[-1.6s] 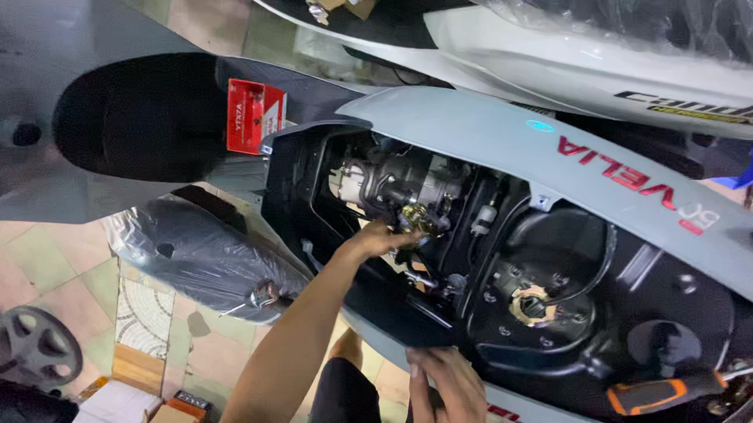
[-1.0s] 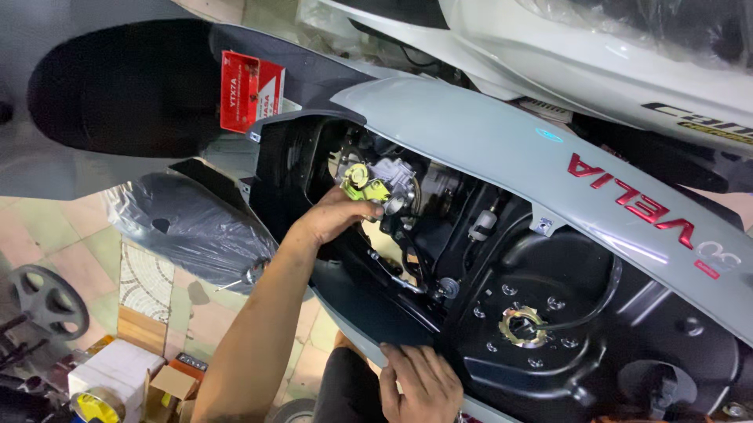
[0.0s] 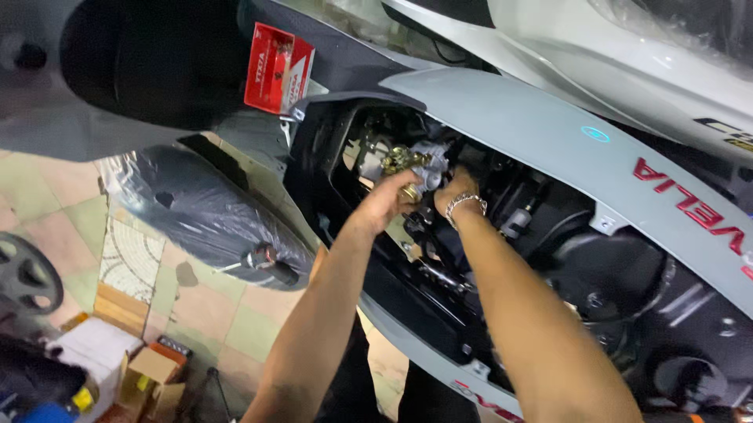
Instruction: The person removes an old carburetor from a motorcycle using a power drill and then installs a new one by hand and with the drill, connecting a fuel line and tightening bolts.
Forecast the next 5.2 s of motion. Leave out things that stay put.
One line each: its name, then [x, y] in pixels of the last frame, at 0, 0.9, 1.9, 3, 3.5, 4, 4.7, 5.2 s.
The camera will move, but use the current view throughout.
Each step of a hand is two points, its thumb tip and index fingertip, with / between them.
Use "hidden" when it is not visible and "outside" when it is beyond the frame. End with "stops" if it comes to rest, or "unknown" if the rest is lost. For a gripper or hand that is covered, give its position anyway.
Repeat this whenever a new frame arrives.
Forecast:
tan fuel hose: hidden [465, 202] [451, 202] [451, 182] [451, 178] [448, 177] [450, 183] [471, 185]
left hand: [417, 177]/[424, 174] [424, 180]/[434, 182] [407, 168]/[417, 178] [423, 225]/[427, 226] [428, 235]/[432, 234] [429, 245]/[433, 244] [427, 249]/[429, 243] [419, 230]/[419, 236]
right hand: [444, 188]/[450, 170] [464, 194]/[471, 193] [453, 222]/[452, 222] [457, 230]/[464, 214] [453, 197]/[460, 191] [452, 206]/[457, 199] [458, 188]/[463, 190] [457, 187]/[453, 185]

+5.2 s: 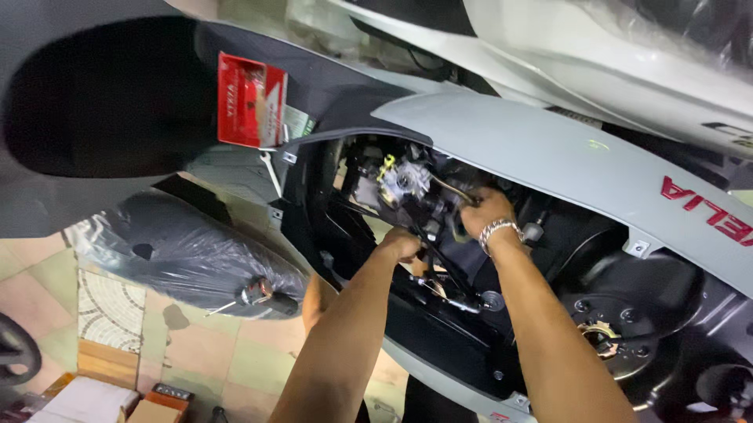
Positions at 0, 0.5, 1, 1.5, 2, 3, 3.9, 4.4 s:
black and red cordless drill: [265, 294] [265, 294] [265, 294] [265, 294] [265, 294] [257, 285] outside [461, 308]
tan fuel hose: [468, 197] [469, 200] [474, 216] stops
small black rubber cap: hidden hidden hidden [369, 239] [241, 103] stops
left hand: [416, 244]/[417, 250] [382, 223]/[380, 207] [407, 180]/[381, 156] [301, 252]/[319, 237] [214, 194]/[222, 190] [255, 294]/[259, 302] outside [374, 204]/[364, 189]
right hand: [455, 203]/[450, 200] [454, 209]/[472, 180] [419, 203]/[421, 202] [311, 272]/[338, 247] [232, 284]/[247, 264] [269, 366]/[272, 355] outside [448, 385]/[492, 309]

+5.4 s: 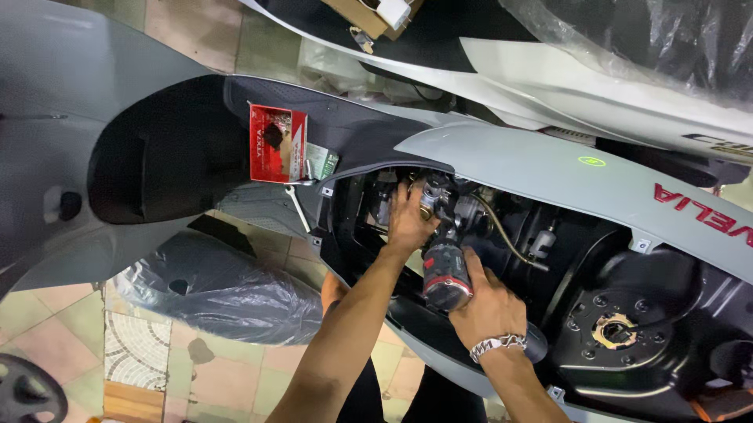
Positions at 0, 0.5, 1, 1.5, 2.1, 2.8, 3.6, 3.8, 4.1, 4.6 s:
silver and brass carburetor: [433, 197] [434, 196] [431, 198] [432, 200] [432, 199] [436, 202] [523, 302] [523, 302] [523, 302] [439, 204]
black and red cordless drill: [446, 273] [441, 268] [446, 258] [437, 265] [442, 263] [451, 273] outside outside outside [474, 291]
left hand: [439, 221]/[422, 177] [437, 219]/[423, 179] [438, 219]/[424, 178] [435, 215]/[420, 179] [436, 217]/[421, 177] [448, 221]/[419, 180] outside outside outside [443, 225]/[418, 175]
right hand: [460, 297]/[468, 246] [464, 291]/[462, 237] [454, 286]/[466, 231] [440, 296]/[459, 237] [447, 293]/[466, 234] [455, 305]/[479, 248] outside outside outside [497, 318]/[505, 259]

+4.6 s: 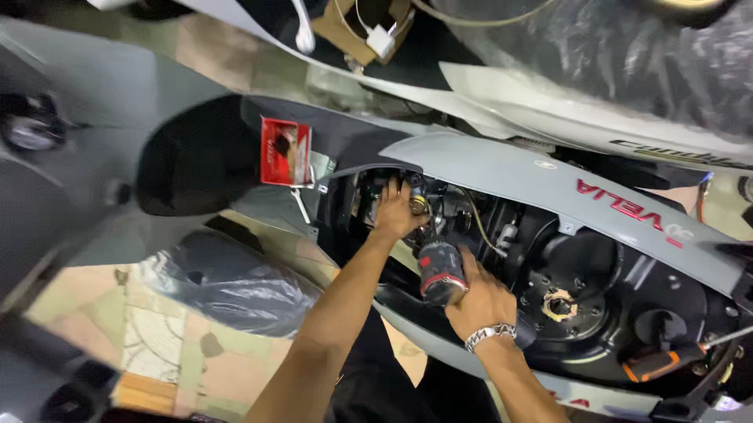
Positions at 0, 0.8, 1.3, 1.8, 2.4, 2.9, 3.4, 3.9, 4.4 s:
black and red cordless drill: [441, 271] [426, 246] [422, 235] [415, 236] [416, 232] [418, 232] [412, 233] stops
left hand: [425, 221]/[404, 178] [431, 211]/[417, 174] [426, 206]/[415, 174] [433, 214]/[416, 176] [436, 211]/[415, 178] [430, 212]/[420, 191] [438, 218]/[422, 187] [436, 218]/[414, 182] [428, 214]/[425, 200]
right hand: [459, 293]/[466, 244] [437, 266]/[449, 224] [424, 256]/[448, 220] [426, 261]/[443, 220] [430, 257]/[444, 218] [435, 253]/[440, 210] [433, 251]/[439, 216] [429, 260]/[438, 217] [427, 265]/[438, 226]

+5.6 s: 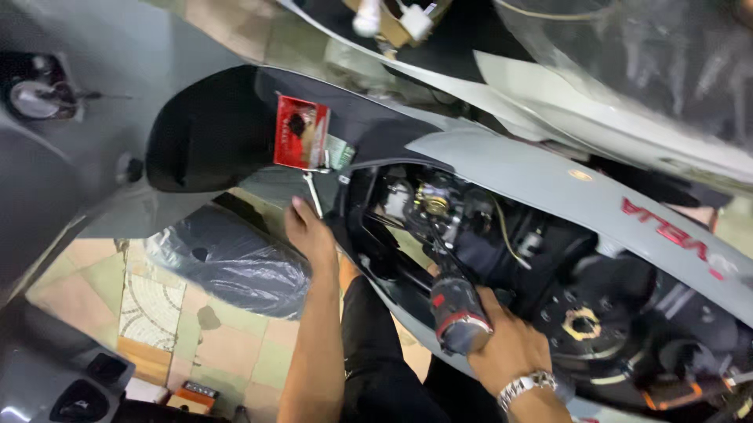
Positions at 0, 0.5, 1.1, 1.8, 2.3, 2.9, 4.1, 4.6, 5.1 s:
black and red cordless drill: [459, 313] [435, 300] [455, 282] [457, 272] [453, 267] [479, 237] [469, 241] [468, 240] [468, 260]
left hand: [308, 199]/[315, 202] [299, 159]/[293, 157] [439, 219]/[444, 186] [457, 222]/[444, 184] [455, 217]/[446, 188] [452, 223]/[448, 188] [449, 223]/[448, 192] [449, 224]/[445, 195] [451, 215]/[444, 192]
right hand: [478, 337]/[478, 291] [449, 320]/[455, 279] [470, 303]/[481, 265] [470, 300]/[482, 260] [463, 293]/[476, 255] [482, 260]/[491, 225] [494, 254]/[485, 213] [493, 258]/[485, 217] [495, 279]/[486, 236]

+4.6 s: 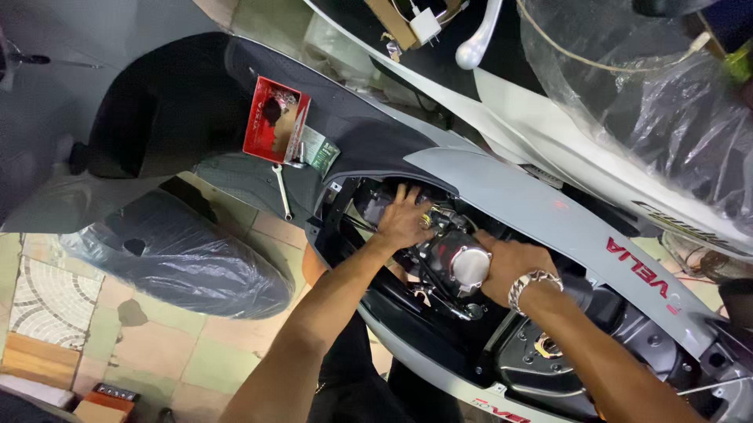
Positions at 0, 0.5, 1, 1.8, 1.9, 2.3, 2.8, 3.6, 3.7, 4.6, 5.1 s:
black and red cordless drill: [461, 260] [463, 280] [472, 313] [483, 339] [478, 346] [473, 367] [482, 381] [479, 380] [473, 378] [287, 160] [283, 196]
left hand: [431, 235]/[429, 205] [435, 226]/[430, 203] [431, 243]/[436, 222] [291, 150]/[273, 139] [301, 167]/[285, 158] [439, 223]/[437, 207] [434, 210]/[431, 207] [428, 213]/[426, 204] [431, 225]/[428, 205] [302, 195]/[289, 189] [297, 236]/[275, 220]
right hand: [486, 280]/[479, 238] [489, 302]/[481, 258] [496, 338]/[491, 281] [462, 368]/[467, 338] [469, 375]/[468, 338] [469, 393]/[492, 343] [483, 407]/[498, 359] [482, 404]/[492, 357] [481, 404]/[494, 352] [413, 284]/[423, 259] [428, 275]/[439, 253]

